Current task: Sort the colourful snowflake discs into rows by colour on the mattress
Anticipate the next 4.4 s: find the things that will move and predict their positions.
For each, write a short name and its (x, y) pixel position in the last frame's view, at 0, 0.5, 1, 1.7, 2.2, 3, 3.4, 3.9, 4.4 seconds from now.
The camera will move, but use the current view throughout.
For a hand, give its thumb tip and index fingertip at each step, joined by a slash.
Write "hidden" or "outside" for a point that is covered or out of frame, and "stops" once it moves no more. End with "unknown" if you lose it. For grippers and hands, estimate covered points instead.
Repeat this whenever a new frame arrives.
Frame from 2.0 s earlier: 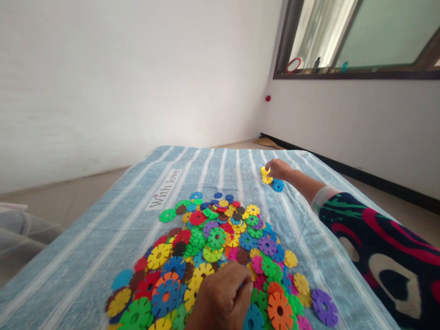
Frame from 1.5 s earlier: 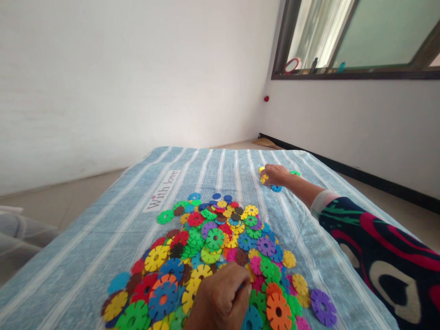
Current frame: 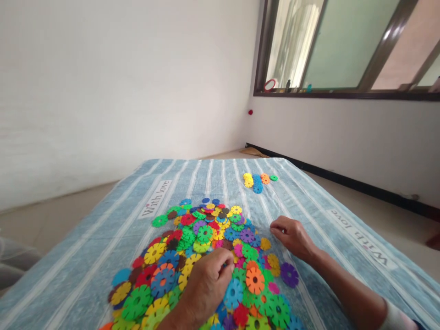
light blue snowflake disc: (233, 293) (233, 293) (233, 293) (233, 293) (233, 293) (233, 293) (239, 300) stops
left hand: (228, 266)/(231, 273) (231, 265)/(232, 271) (232, 266)/(232, 272) (234, 272)/(231, 279) (233, 273)/(230, 281) (235, 291)/(230, 292) (233, 309)/(231, 297) (236, 320)/(234, 309) (232, 303)/(230, 302)
right hand: (273, 229)/(271, 235) (271, 247)/(270, 250) (276, 241)/(273, 245) (277, 239)/(278, 247) (276, 244)/(277, 249) (277, 245)/(276, 249) stops

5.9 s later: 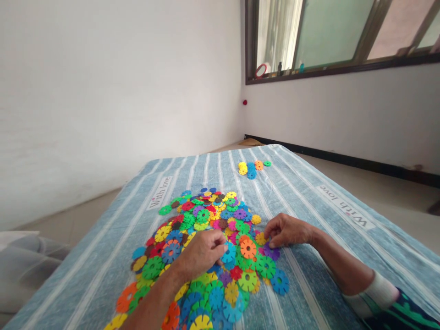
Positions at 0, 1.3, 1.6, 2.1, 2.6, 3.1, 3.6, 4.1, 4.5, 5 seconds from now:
light blue snowflake disc: (228, 252) (220, 247) (226, 245) (239, 249) (244, 239) (245, 238) (245, 241) (241, 248) (242, 249) (243, 251)
left hand: (226, 247)/(223, 253) (220, 242)/(217, 248) (224, 243)/(223, 248) (231, 248)/(236, 251) (219, 249)/(217, 250) (220, 253)/(218, 251) (225, 254)/(219, 254) (236, 248)/(230, 250) (241, 251)/(236, 251) (240, 257)/(236, 258)
right hand: (271, 248)/(267, 244) (265, 240)/(267, 242) (254, 243)/(255, 241) (245, 249)/(247, 252) (250, 236)/(254, 241) (251, 234)/(255, 241) (251, 237)/(256, 243) (248, 245)/(252, 251) (247, 244)/(252, 249) (247, 250)/(249, 251)

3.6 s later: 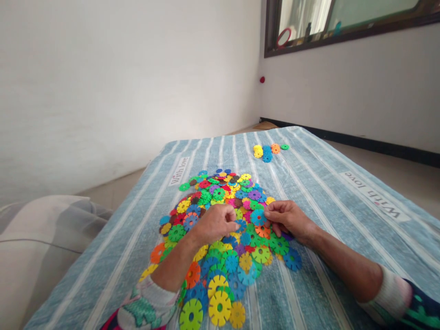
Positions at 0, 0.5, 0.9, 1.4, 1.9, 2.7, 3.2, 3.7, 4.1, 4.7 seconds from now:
light blue snowflake disc: (258, 217) (254, 223) (255, 224) (256, 226) (259, 221) stops
left hand: (238, 227)/(232, 226) (249, 223)/(243, 224) (254, 226)/(249, 225) (252, 230)/(248, 231) (224, 254)/(226, 253) (227, 232)/(224, 237) (235, 216)/(239, 215) (239, 201)/(243, 200) (237, 193)/(238, 200) (252, 212)/(256, 216)
right hand: (264, 214)/(268, 221) (260, 221)/(264, 227) (260, 220)/(264, 225) (260, 225)/(261, 226) (262, 221)/(264, 223) (262, 219)/(265, 221) (261, 218)/(264, 222) (260, 218)/(264, 220) (259, 216)/(263, 220) (260, 217)/(260, 218)

